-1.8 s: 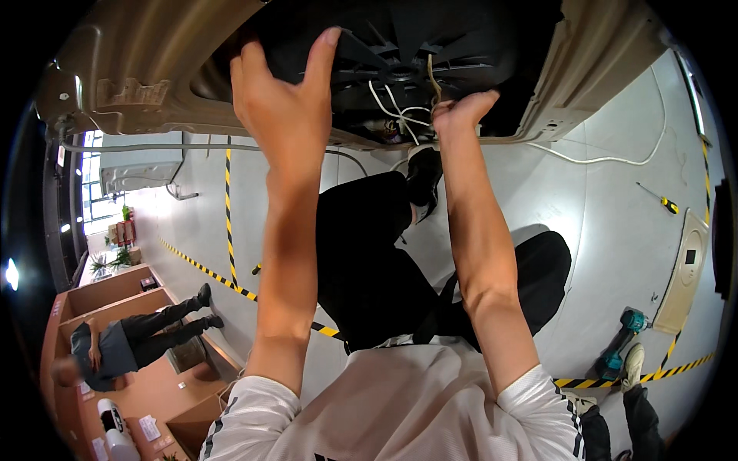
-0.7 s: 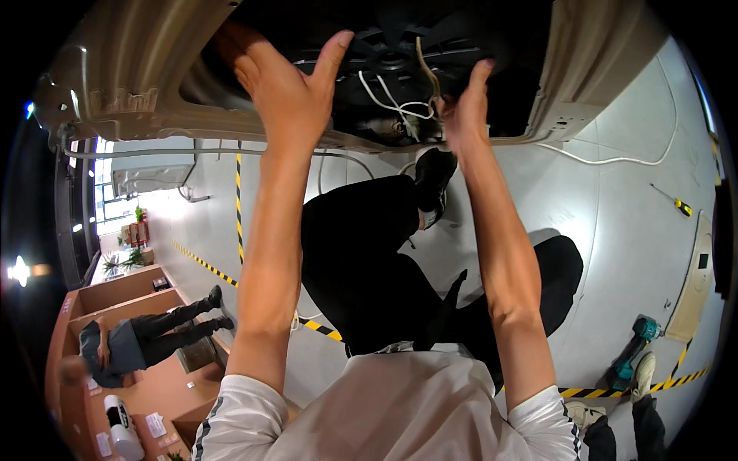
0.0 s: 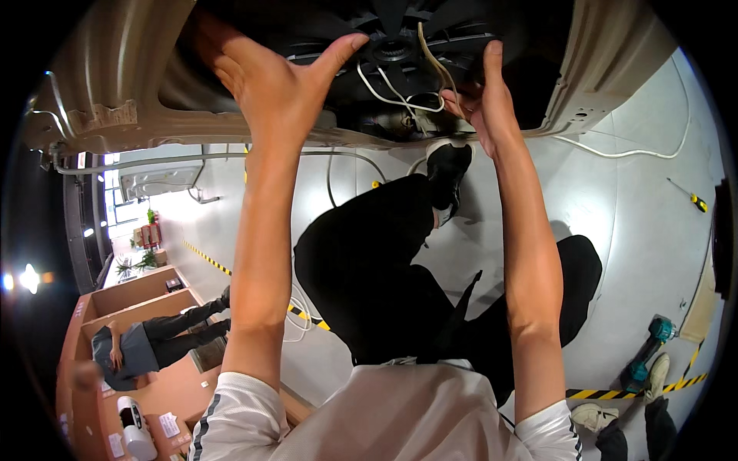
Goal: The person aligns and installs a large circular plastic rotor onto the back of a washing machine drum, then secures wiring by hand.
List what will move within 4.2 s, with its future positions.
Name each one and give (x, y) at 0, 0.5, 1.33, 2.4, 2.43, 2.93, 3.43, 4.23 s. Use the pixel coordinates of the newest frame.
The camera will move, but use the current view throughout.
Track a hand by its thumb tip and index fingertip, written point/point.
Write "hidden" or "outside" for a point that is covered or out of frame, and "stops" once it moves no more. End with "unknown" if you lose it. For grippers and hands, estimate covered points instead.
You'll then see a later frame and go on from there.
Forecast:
left hand: (352, 47)/(214, 17) (339, 52)/(226, 17) (350, 44)/(237, 6) (284, 21)/(227, 41) (280, 20)/(228, 42) (252, 32)/(229, 52) (249, 49)/(255, 58) (211, 48)/(241, 53)
right hand: (492, 47)/(459, 68) (450, 57)/(473, 74) (473, 52)/(474, 51) (523, 70)/(488, 50) (524, 69)/(491, 50) (526, 62)/(500, 44) (512, 59)/(492, 37) (527, 43)/(511, 27)

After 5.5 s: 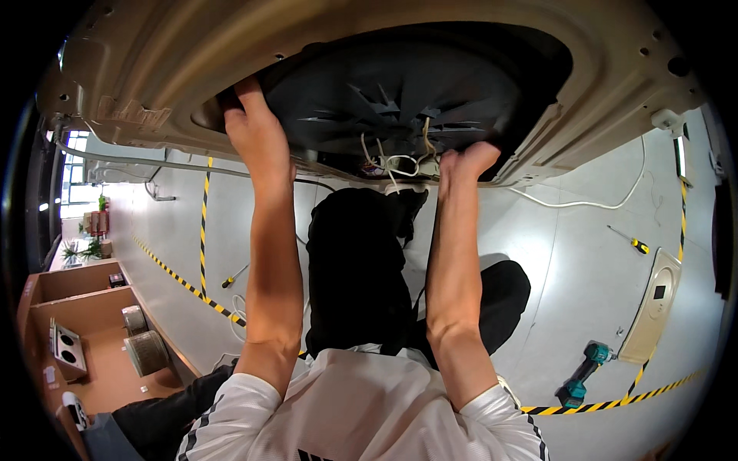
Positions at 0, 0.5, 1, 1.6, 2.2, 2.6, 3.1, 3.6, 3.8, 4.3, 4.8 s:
large dark gray circular plastic rotor: (394, 106) (397, 111) (397, 111) (391, 102) (390, 109) (385, 106) (386, 103) (378, 100) (380, 101) (385, 101) (378, 99)
left hand: (235, 72)/(255, 66) (244, 84)/(250, 83) (264, 84)/(261, 94) (266, 77)/(257, 82) (298, 73)/(255, 86) (354, 98)/(268, 101) (352, 84)/(256, 67) (327, 118)/(247, 95) (324, 143)/(272, 121) (327, 113)/(342, 130) (320, 114)/(337, 132)
right hand: (498, 123)/(489, 108) (493, 132)/(485, 111) (492, 134)/(487, 115) (492, 125)/(486, 107) (489, 123)/(485, 105) (490, 127)/(484, 110) (482, 126)/(478, 111) (489, 137)/(474, 130) (486, 129)/(476, 136) (448, 118)/(426, 136) (442, 119)/(424, 130)

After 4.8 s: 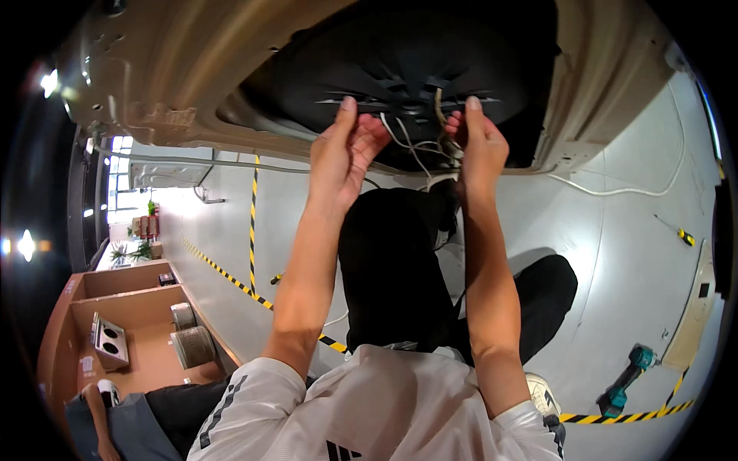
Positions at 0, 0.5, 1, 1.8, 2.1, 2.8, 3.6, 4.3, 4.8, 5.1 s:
large dark gray circular plastic rotor: (404, 83) (410, 86) (408, 91) (408, 89) (408, 95) (388, 87) (401, 95) (395, 94) (400, 97) (406, 93)
left hand: (346, 101)/(366, 118) (323, 80)/(283, 77) (323, 64)/(276, 64) (313, 57)/(279, 67) (314, 59)/(282, 71) (307, 68)/(279, 68) (351, 115)/(291, 64) (345, 117)/(270, 68) (335, 112)/(269, 61) (342, 116)/(276, 57)
right hand: (471, 99)/(456, 113) (528, 112)/(512, 98) (530, 115)/(515, 93) (524, 112)/(510, 98) (525, 110)/(516, 96) (514, 96)/(498, 87) (522, 103)/(499, 105) (524, 104)/(509, 91) (528, 105)/(514, 90) (525, 104)/(501, 100)

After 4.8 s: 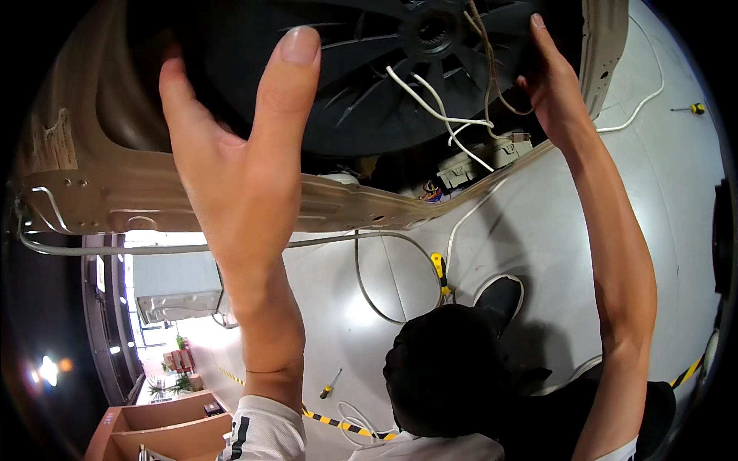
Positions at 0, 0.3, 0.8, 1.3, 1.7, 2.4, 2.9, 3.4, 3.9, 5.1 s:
large dark gray circular plastic rotor: (392, 55) (399, 40) (391, 41) (414, 46) (425, 53) (421, 54) (425, 56) (434, 62) (445, 71) (439, 66)
left hand: (291, 46)/(183, 57) (306, 44)/(192, 48) (265, 57)/(193, 80) (285, 10)/(212, 63) (294, 10)/(229, 68) (279, 19)/(219, 69) (300, 17)/(219, 74) (336, 12)/(238, 66) (341, 35)/(252, 70) (319, 3)/(242, 40)
right hand: (536, 22)/(509, 26) (534, 21)/(505, 41) (531, 48)/(503, 47) (543, 43)/(505, 54) (548, 51)/(513, 58) (531, 69)/(490, 56) (533, 68)/(496, 56) (541, 73)/(506, 65) (541, 80)/(507, 70) (541, 74)/(506, 60)

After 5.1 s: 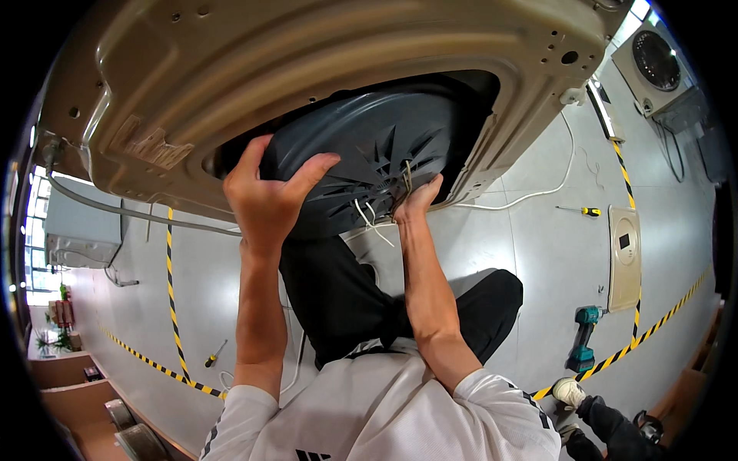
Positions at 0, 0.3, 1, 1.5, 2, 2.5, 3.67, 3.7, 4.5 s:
large dark gray circular plastic rotor: (367, 165) (366, 167) (373, 157) (377, 166) (387, 175) (389, 182) (375, 175) (375, 175) (428, 270)
left hand: (330, 157)/(287, 143) (332, 155)/(291, 141) (367, 115)/(304, 112) (342, 125)/(297, 115) (347, 178)/(298, 163) (348, 181)/(307, 154) (327, 149)/(278, 127) (326, 147)/(276, 126) (401, 289)/(383, 233)
right hand: (436, 171)/(418, 152) (434, 168)/(411, 154) (430, 165)/(411, 152) (440, 167)/(423, 152) (441, 183)/(421, 167) (441, 191)/(422, 177) (472, 198)/(455, 180) (472, 201)/(456, 182) (461, 265)/(455, 251)

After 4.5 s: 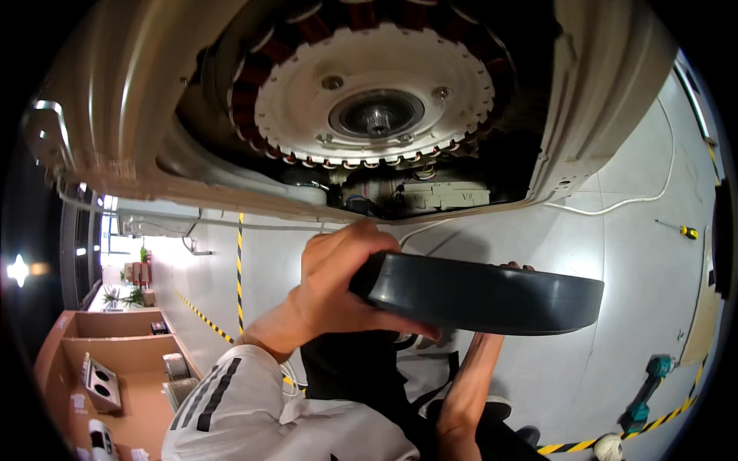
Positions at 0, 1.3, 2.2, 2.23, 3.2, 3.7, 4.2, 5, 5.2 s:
large dark gray circular plastic rotor: (482, 295) (488, 240) (477, 255) (477, 255) (468, 216) (471, 229) (460, 224) (444, 201) (420, 188)
left hand: (421, 326)/(395, 248) (427, 158)/(421, 139) (415, 212)/(386, 151) (416, 214)/(387, 152) (422, 235)/(393, 162) (429, 270)/(417, 188) (382, 259)/(358, 178) (370, 230)/(294, 163) (347, 208)/(259, 149)
right hand: (535, 287)/(530, 267) (575, 304)/(559, 266) unknown

